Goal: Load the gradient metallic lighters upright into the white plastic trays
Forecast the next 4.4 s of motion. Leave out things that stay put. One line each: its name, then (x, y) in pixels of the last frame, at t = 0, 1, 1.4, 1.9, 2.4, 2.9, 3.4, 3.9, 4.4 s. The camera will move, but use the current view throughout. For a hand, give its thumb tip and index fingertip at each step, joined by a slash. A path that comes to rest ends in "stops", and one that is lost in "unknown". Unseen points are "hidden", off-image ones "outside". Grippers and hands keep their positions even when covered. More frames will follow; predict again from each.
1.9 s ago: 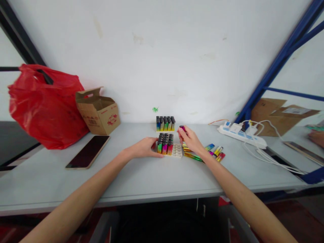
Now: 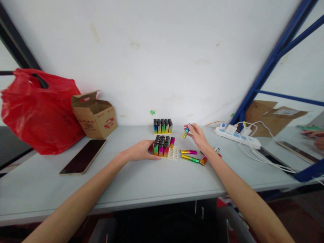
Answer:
blue-gold gradient lighter: (186, 132) (183, 136) (179, 138) (173, 144) stops
pink-gold gradient lighter: (188, 152) (188, 152) (188, 152) (188, 152) (188, 152) (184, 140) (186, 132) (187, 135) (183, 136)
right hand: (189, 126)/(188, 129) (181, 128)/(181, 139) (176, 135)/(178, 138) (172, 145)/(175, 147) (185, 141)/(185, 144) (188, 141)/(188, 139) (190, 127)/(189, 127) (180, 132)/(185, 141) (178, 134)/(179, 139)

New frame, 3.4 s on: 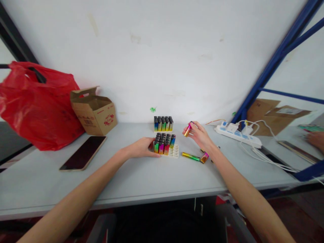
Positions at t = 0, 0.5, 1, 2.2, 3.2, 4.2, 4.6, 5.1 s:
pink-gold gradient lighter: (188, 130) (188, 133) (184, 133) (172, 144) stops
green-gold gradient lighter: (191, 157) (191, 157) (191, 157) (191, 157) (188, 153) (189, 148) stops
red-gold gradient lighter: (219, 156) (219, 156) (219, 156) (219, 156) hidden (201, 145) (200, 135) (191, 129)
blue-gold gradient lighter: (207, 147) (207, 147) (207, 147) (207, 147) (189, 142) stops
right hand: (191, 124)/(189, 125) (181, 130)/(185, 139) (179, 132)/(180, 137) (198, 134)/(195, 134) (185, 155)/(184, 143) (199, 143)/(200, 139) (200, 137)/(198, 136) (185, 125)/(188, 134)

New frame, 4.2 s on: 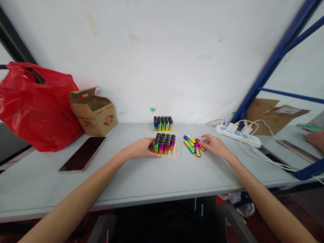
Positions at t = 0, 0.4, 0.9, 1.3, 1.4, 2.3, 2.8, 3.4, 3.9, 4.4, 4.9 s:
red-gold gradient lighter: (201, 144) (201, 135) (191, 129) (188, 132) (187, 133) (176, 145) (172, 147) stops
silver-gold gradient lighter: (191, 138) (191, 138) (191, 138) (191, 138) (191, 138) (191, 138) (192, 134) (192, 130) (188, 134) (185, 137) (175, 149)
right hand: (199, 143)/(200, 139) (200, 137)/(198, 136) (185, 125)/(188, 134) unknown

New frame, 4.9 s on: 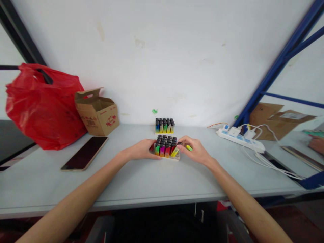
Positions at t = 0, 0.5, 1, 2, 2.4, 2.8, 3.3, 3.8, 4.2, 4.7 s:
green-gold gradient lighter: (192, 151) (192, 151) (192, 151) (192, 151) (192, 151) (192, 151) (192, 151) (192, 151) (190, 140) (192, 137)
blue-gold gradient lighter: (188, 146) (188, 146) (188, 146) (193, 134) (190, 139) (184, 138) (179, 145) stops
right hand: (178, 147)/(178, 144) (173, 153)/(176, 150) (189, 139)/(190, 136) (190, 128)/(189, 134) (186, 131)/(189, 142) (182, 136)/(179, 137) (177, 144)/(178, 142) (191, 138)/(191, 137) (186, 142)/(185, 140) (189, 134)/(189, 135)

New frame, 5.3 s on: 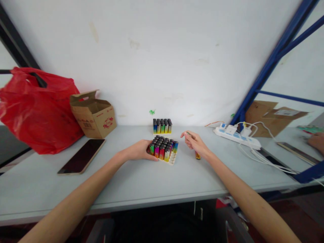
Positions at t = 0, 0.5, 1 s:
green-gold gradient lighter: (190, 136) (189, 138) (181, 145)
right hand: (184, 133)/(182, 139) (182, 136)/(186, 142) (179, 140)/(180, 142)

